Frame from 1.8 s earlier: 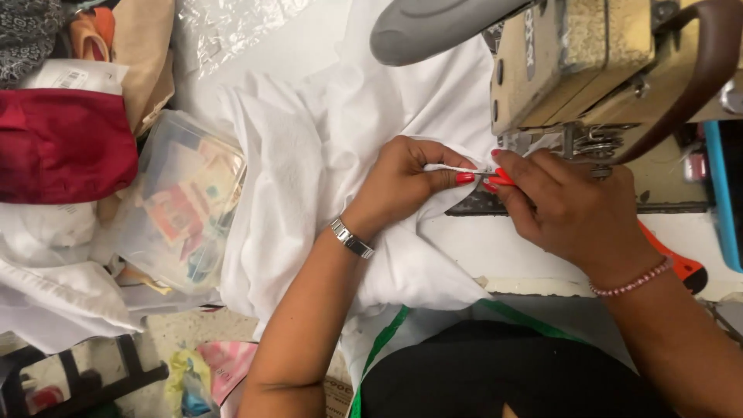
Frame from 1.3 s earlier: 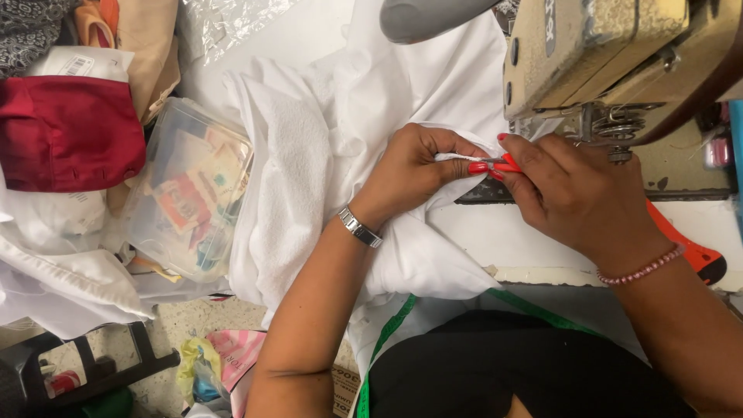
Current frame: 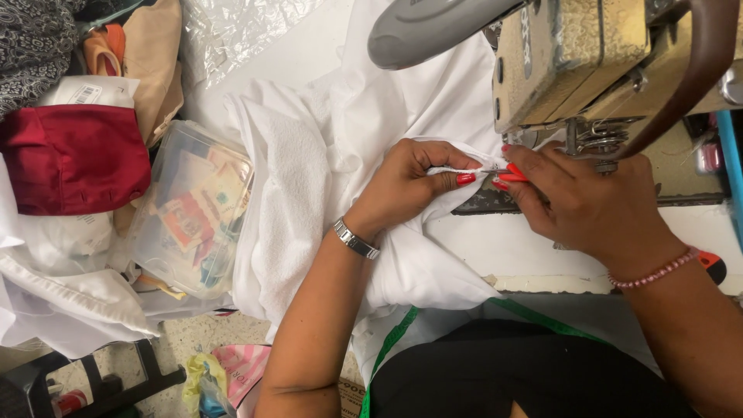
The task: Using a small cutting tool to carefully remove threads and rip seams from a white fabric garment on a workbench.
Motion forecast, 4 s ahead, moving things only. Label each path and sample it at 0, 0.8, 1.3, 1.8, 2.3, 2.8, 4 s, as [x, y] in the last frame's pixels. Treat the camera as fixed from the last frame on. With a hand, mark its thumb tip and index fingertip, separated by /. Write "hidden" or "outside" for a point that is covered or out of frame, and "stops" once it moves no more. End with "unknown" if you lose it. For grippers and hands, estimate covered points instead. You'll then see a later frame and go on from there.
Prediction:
white fabric garment: [354, 168] [352, 166] [351, 167] [351, 167] [353, 168] [359, 169] [377, 182]
red thread snips: [514, 174] [506, 179] [513, 177] [509, 176] [505, 179] hidden [663, 153]
left hand: [471, 179]/[482, 168] [470, 182]/[483, 171] [468, 181]/[483, 173] [468, 180]/[486, 172] [464, 180]/[486, 172] [474, 213]/[485, 191] [493, 226]/[505, 205]
right hand: [514, 174]/[511, 147] [514, 174]/[505, 154] [518, 173]/[511, 150] [504, 181]/[506, 148] [503, 182]/[504, 150] [613, 152]/[660, 184] [541, 221]/[527, 205]

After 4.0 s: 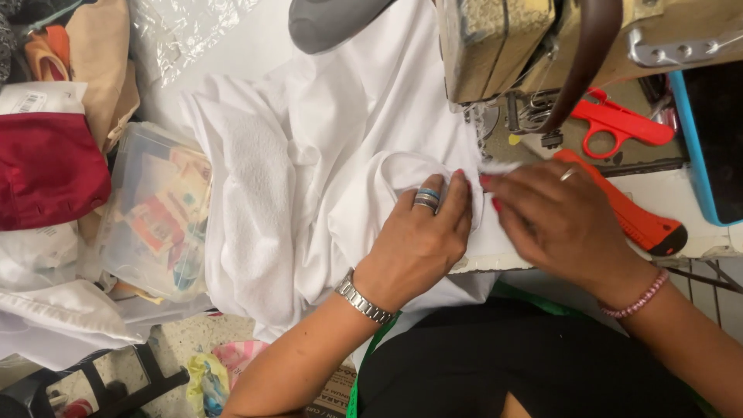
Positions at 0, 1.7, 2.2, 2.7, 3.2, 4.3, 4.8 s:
white fabric garment: [337, 174] [330, 135] [325, 164] [327, 173] [317, 179] [315, 150] [331, 159]
right hand: [501, 201]/[486, 186] [481, 192]/[469, 179] [492, 170]/[481, 160] [496, 187]/[471, 179] [484, 207]/[473, 192] [540, 179]/[561, 144] [563, 184]/[587, 153]

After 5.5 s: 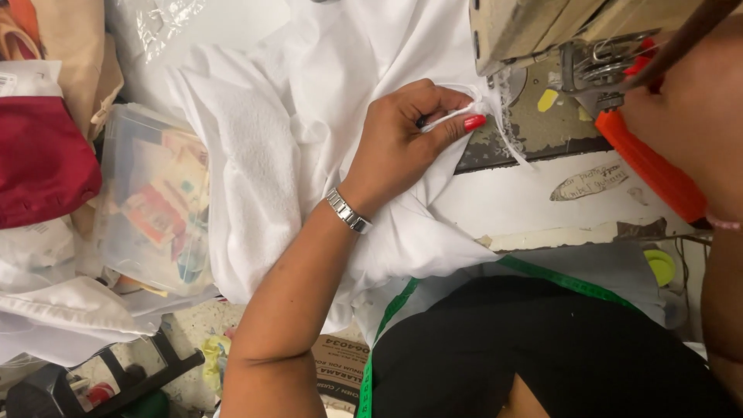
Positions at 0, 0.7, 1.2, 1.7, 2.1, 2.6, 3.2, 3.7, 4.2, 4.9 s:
white fabric garment: [319, 145] [318, 142] [317, 143] [329, 147] [329, 131] [322, 134] [323, 139] [322, 134] stops
red thread snips: [644, 64] [519, 119] [514, 121] [511, 127] [505, 126] [496, 122] [511, 121] [508, 120] [507, 120] [514, 123]
left hand: [477, 122]/[473, 109] [462, 122]/[477, 114] [464, 128]/[479, 123] [465, 133]/[483, 120] [467, 133]/[486, 117] [466, 131]/[488, 118] [469, 130]/[485, 118] [458, 129]/[485, 120] [458, 126]/[484, 123] [467, 133]/[485, 123]
right hand: [649, 70]/[668, 104] [513, 118]/[525, 93] [504, 122]/[518, 102] [508, 125]/[510, 102] [495, 128]/[511, 103] [503, 124]/[500, 97] [499, 129]/[517, 97] [496, 125]/[518, 97] [496, 124]/[513, 100] [511, 125]/[508, 86]

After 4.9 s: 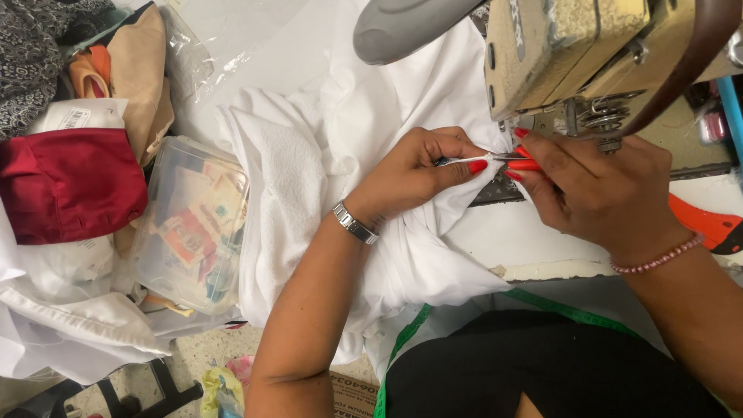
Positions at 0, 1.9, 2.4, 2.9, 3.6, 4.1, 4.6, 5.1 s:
white fabric garment: [354, 166] hidden hidden [522, 179] [394, 184] stops
red thread snips: [525, 161] [681, 123] stops
folded tan banknote: hidden outside outside outside [489, 224] outside outside outside
right hand: [522, 163]/[519, 130] outside outside outside [514, 248]/[544, 230] [522, 248]/[524, 240] unknown

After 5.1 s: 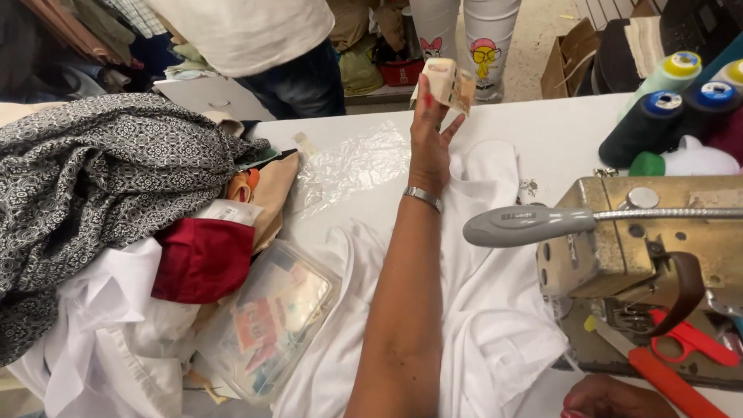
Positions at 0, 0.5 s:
left hand: [428, 98]/[421, 73] [394, 104]/[425, 84]

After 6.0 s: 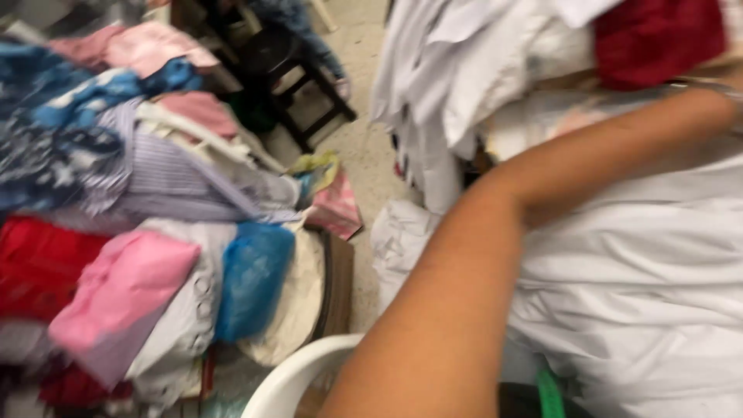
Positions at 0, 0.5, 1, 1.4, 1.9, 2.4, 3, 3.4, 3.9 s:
white fabric garment: [627, 279] [627, 279] [627, 279] [653, 264] [661, 254] [669, 256] [673, 268] [659, 256] [657, 258]

